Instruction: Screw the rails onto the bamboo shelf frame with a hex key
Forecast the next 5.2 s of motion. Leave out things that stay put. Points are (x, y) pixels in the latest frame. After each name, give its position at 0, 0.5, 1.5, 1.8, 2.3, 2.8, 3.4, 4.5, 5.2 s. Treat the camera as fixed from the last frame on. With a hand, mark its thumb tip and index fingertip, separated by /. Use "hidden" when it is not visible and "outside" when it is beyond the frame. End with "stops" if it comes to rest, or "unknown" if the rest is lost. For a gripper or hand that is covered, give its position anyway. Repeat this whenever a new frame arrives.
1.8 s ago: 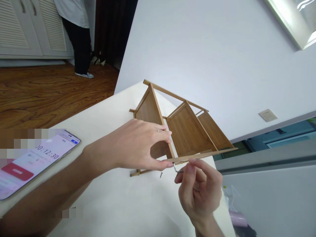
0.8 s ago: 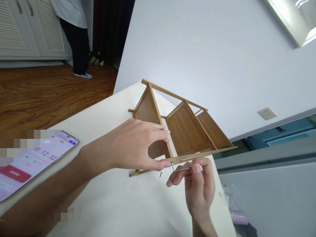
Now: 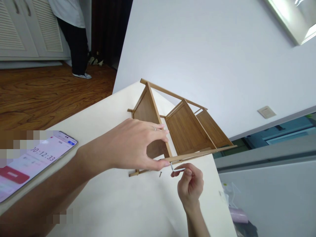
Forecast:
bamboo shelf frame: (181, 130) (181, 130) (185, 130) (194, 134) (203, 145) (204, 147) (208, 152) (194, 139) (195, 145)
metal hex key: (177, 170) (172, 169) (171, 168) (169, 165) (167, 164) (167, 162) (245, 167) hidden hidden
left hand: (168, 161)/(166, 143) (167, 161)/(166, 143) (168, 162)/(166, 143) (166, 160)/(166, 141) (165, 161)/(167, 144) (165, 161)/(168, 145) (174, 164)/(170, 154) (190, 147)/(187, 137) (188, 149)/(176, 142)
right hand: (185, 167)/(178, 170) (176, 169)/(173, 166) (175, 168)/(172, 161) (173, 169)/(169, 163) (174, 170)/(168, 167) (172, 171)/(164, 170) (240, 174)/(232, 167) (206, 168)/(204, 169) (156, 174)/(158, 167)

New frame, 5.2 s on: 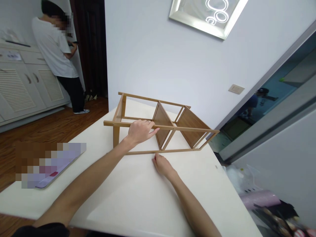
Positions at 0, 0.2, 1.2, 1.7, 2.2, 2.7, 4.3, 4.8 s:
bamboo shelf frame: (163, 124) (162, 125) (159, 127) (156, 128) (156, 127) (163, 126) (169, 125) (168, 125)
left hand: (157, 128)/(151, 128) (155, 128)/(148, 129) (179, 136)/(178, 130) (169, 135)/(165, 130) (166, 133)/(156, 131) (203, 147)/(202, 141) (199, 154)/(197, 157) unknown
right hand: (150, 162)/(153, 157) (154, 167)/(156, 162) (189, 161)/(186, 165) (186, 165)/(182, 165) (217, 155)/(214, 154) (218, 147)/(217, 152) unknown

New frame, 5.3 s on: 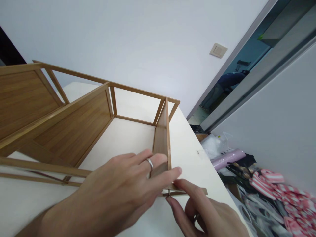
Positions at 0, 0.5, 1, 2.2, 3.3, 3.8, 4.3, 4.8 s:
bamboo shelf frame: (79, 135) (51, 151) (45, 161) (49, 152) (50, 153) (48, 154) (48, 158) (53, 157)
metal hex key: hidden hidden hidden (184, 218) (187, 214) (186, 211) (193, 213) (193, 213)
left hand: (159, 181)/(173, 173) (163, 185)/(174, 171) (160, 185)/(171, 165) (162, 183)/(173, 164) (157, 179)/(165, 170) (156, 178)/(165, 169) (160, 183)/(171, 179) (157, 183)/(166, 181)

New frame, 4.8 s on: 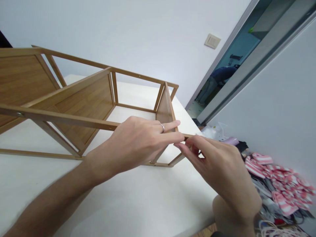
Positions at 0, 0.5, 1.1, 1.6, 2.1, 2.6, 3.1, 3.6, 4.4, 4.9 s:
bamboo shelf frame: (81, 111) (80, 110) (78, 110) (77, 112) (77, 112) (77, 111) (77, 112) (76, 112) (77, 111) (74, 111)
metal hex key: (199, 153) (196, 154) (191, 157) (179, 148) (177, 147) (178, 145) (177, 146) (177, 146) (172, 145) (168, 138)
left hand: (168, 138)/(175, 138) (163, 133)/(172, 138) (163, 132)/(171, 137) (166, 134)/(172, 137) (165, 134)/(170, 138) (173, 136)/(177, 128) (167, 134)/(172, 138) (168, 134)/(174, 134) (166, 134)/(174, 126) (166, 137)/(179, 132)
right hand: (180, 143)/(190, 152) (196, 163)/(185, 165) (198, 160)/(193, 157) (181, 154)/(184, 160) (178, 152)/(181, 158) (177, 152)/(180, 159) (177, 153)/(180, 158) (178, 150)/(178, 149) (173, 148)/(175, 150) (175, 145)/(175, 152)

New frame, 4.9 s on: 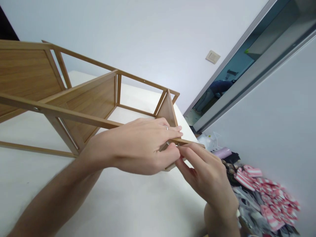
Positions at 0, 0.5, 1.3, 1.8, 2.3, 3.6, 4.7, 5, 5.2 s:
bamboo shelf frame: (86, 111) (86, 112) (84, 113) (82, 112) (82, 109) (80, 109) stops
metal hex key: (170, 144) (181, 147) (181, 149) (168, 152) hidden (181, 148) (171, 149) (181, 149) (185, 150)
left hand: (170, 143)/(181, 140) (172, 139)/(179, 135) (172, 139)/(175, 137) (168, 143)/(177, 134) (171, 144)/(179, 131) (171, 144)/(181, 127) stops
right hand: (177, 152)/(176, 159) (180, 150)/(184, 134) (179, 150)/(186, 152) (166, 151)/(172, 145) (174, 145)/(172, 149) (181, 148)/(192, 157) (165, 147)/(166, 148) (191, 132)/(190, 131) (194, 142)/(192, 147)

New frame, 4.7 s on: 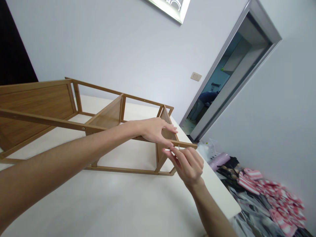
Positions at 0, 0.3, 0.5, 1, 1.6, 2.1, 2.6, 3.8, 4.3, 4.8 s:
metal hex key: (173, 149) (179, 148) (182, 149) (180, 151) (179, 149) (179, 149) (180, 150) hidden (182, 150) (179, 150)
left hand: (172, 147)/(177, 134) (173, 146)/(178, 134) (173, 147)/(178, 135) (173, 146)/(177, 133) (175, 146)/(177, 134) (178, 138)/(178, 135) (174, 145)/(177, 134) stops
right hand: (168, 148)/(170, 148) (185, 136)/(184, 135) (188, 143)/(187, 147) (178, 157)/(179, 150) (165, 153)/(167, 151) (183, 137)/(182, 136) (183, 152)/(181, 153) (182, 138)/(182, 138) (189, 147)/(190, 151) (176, 155)/(176, 161)

